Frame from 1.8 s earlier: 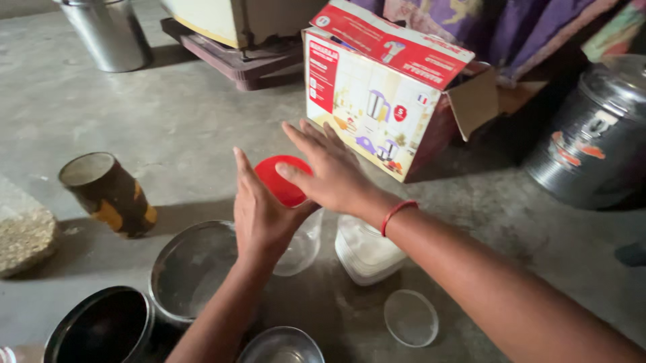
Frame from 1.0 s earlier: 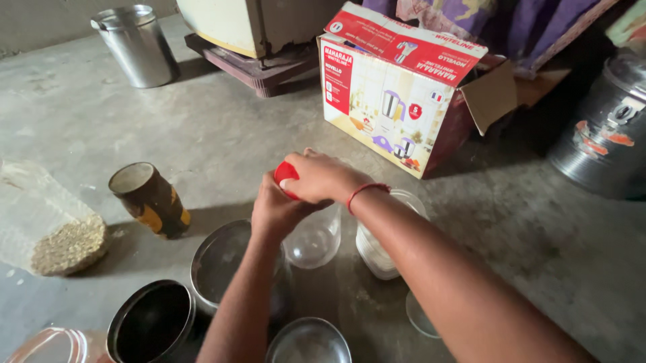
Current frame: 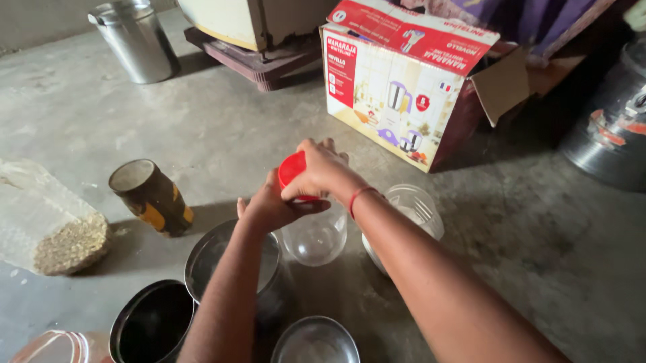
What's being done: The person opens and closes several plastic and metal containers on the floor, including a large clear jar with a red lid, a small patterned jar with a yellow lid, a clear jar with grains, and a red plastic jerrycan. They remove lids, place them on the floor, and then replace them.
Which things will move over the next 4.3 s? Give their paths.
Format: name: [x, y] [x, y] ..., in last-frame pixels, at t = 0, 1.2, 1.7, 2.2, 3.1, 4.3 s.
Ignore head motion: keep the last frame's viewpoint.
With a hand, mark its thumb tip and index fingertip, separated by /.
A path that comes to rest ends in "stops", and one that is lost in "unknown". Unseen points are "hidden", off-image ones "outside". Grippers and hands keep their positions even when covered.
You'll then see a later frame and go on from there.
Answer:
right hand: [288, 196]/[303, 148] [309, 203]/[277, 170] [278, 184]/[303, 160] [285, 195]/[296, 164] [303, 209]/[274, 195] [296, 199]/[286, 161]

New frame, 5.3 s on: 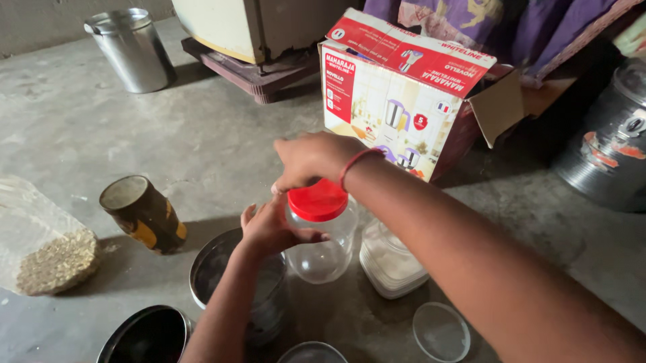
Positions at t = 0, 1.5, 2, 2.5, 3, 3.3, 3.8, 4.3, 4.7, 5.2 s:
red plastic jar lid: [317, 198] [314, 202] [314, 202] [315, 199] [312, 198] [310, 205] [278, 166] [238, 126] [278, 178] [314, 236]
left hand: [327, 243]/[288, 183] [323, 240]/[293, 190] [325, 242]/[299, 189] [323, 239]/[304, 190] [323, 239]/[318, 203] [323, 240]/[320, 202] [314, 234]/[300, 194] [178, 136]/[238, 137] [248, 194]/[241, 229] [270, 241]/[253, 266]
right hand: [278, 194]/[290, 157] [288, 205]/[308, 182] [296, 217]/[306, 190] [325, 220]/[281, 197] [334, 209]/[285, 212] [332, 212]/[283, 208] [278, 129]/[265, 165] [257, 126]/[260, 140] [305, 158]/[330, 183] [356, 228]/[368, 239]

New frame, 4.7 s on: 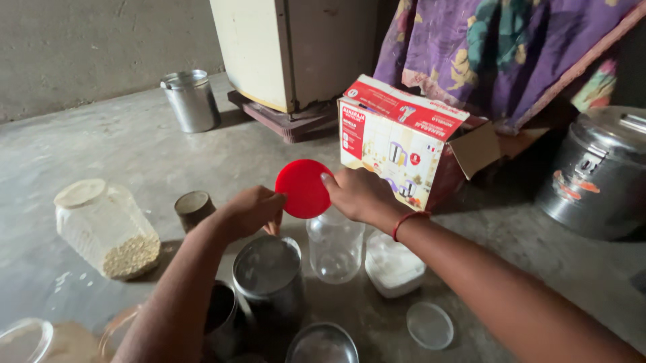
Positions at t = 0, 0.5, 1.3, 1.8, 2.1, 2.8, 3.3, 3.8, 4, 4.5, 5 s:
red plastic jar lid: [304, 189] [326, 226] [357, 276] [358, 305] [350, 310] [348, 323] stops
left hand: [283, 199]/[275, 224] [297, 229]/[283, 247] [336, 278]/[336, 274] [340, 304]/[339, 300] [334, 306]/[330, 304] [326, 314]/[324, 315] [326, 318]/[325, 322] stops
right hand: [324, 175]/[339, 195] [354, 220]/[363, 233] [379, 271]/[390, 281] [378, 299]/[384, 301] [368, 304]/[378, 304] [373, 292]/[386, 310] [372, 317]/[372, 318] [377, 329]/[376, 335] [374, 328]/[375, 335] [372, 329]/[371, 333] [372, 331]/[373, 325]

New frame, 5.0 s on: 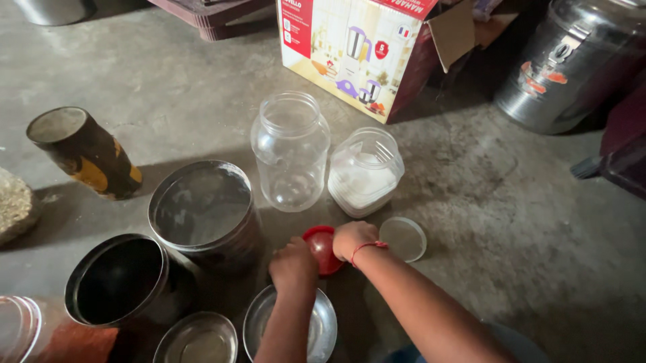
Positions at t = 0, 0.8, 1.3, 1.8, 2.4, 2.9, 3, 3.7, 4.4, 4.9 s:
small dark and yellow patterned jar: [88, 155] [88, 155] [88, 155] [88, 155] [88, 155] [80, 152] [79, 151] [76, 136] [71, 102] [236, 104]
dark jar lid with yellow inside: [57, 126] [57, 126] [57, 126] [57, 126] [57, 126] [55, 118] [54, 119] [45, 95] outside outside
left hand: [301, 249]/[297, 251] [304, 259]/[300, 264] [302, 234]/[319, 211] [212, 121]/[203, 90] outside [44, 107]/[53, 115] [41, 107]/[53, 113] outside/[9, 96] [78, 88]/[16, 20] [289, 103]/outside
right hand: [348, 252]/[348, 245] [343, 244]/[345, 239] [338, 246]/[341, 237] [320, 233]/[321, 229] [52, 90]/[59, 77] [89, 141]/[72, 101] [82, 142]/[67, 100] [59, 140]/[39, 59] outside [206, 84]/outside

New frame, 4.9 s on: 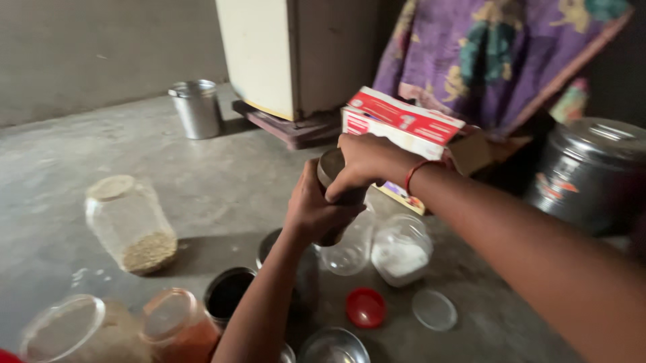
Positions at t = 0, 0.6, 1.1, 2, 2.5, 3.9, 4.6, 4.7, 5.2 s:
small dark and yellow patterned jar: [336, 207] [453, 234] [463, 248] [453, 256] [448, 260] hidden [452, 259] stops
dark jar lid with yellow inside: [334, 168] [453, 205] [460, 225] [454, 224] [450, 223] hidden [454, 241] [454, 240] [446, 233]
left hand: [361, 209]/[327, 164] [478, 240]/[448, 203] [482, 251]/[458, 220] [465, 252]/[455, 228] [464, 250]/[455, 228] [467, 257]/[456, 232] [466, 255]/[447, 227] stops
right hand: [331, 200]/[348, 162] [457, 228]/[459, 191] [463, 241]/[468, 214] [446, 220]/[458, 215] [443, 222]/[452, 213] [442, 237]/[448, 227] [455, 236]/[452, 234] [457, 236]/[449, 229] [462, 244]/[434, 230]

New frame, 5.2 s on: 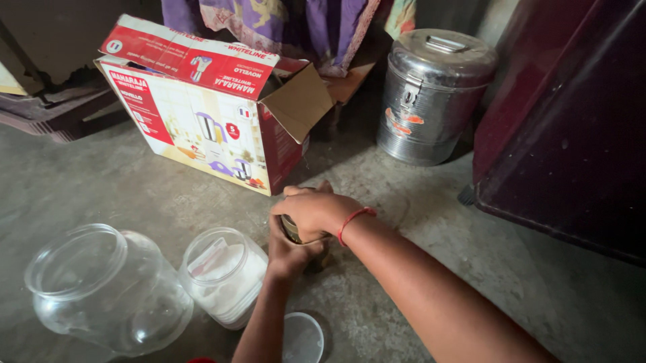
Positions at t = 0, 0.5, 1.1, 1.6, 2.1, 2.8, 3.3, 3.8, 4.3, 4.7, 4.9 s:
small dark and yellow patterned jar: [309, 244] [310, 237] [311, 235] [309, 238] [307, 238] [301, 241] [310, 235] [316, 238] [333, 253] stops
dark jar lid with yellow inside: [294, 222] [306, 214] [299, 213] [298, 216] [297, 214] [295, 221] [295, 188] [314, 166] [323, 192] [357, 219] [362, 246]
left hand: [322, 244]/[293, 207] [320, 243]/[291, 205] [323, 244]/[293, 208] [323, 242]/[290, 199] [318, 243]/[289, 205] [317, 242]/[292, 202] [323, 241]/[292, 204] [333, 237]/[297, 207] [292, 197]/[282, 195] [328, 218]/[327, 231] [336, 236]/[334, 250]
right hand: [314, 234]/[278, 220] [281, 204]/[276, 170] [302, 238]/[300, 198] [306, 254]/[276, 206] [281, 224]/[288, 196] [322, 236]/[277, 222] [294, 212]/[268, 180] [335, 126]/[301, 156] [347, 159]/[320, 179] [381, 192]/[365, 207] [384, 225]/[389, 240]

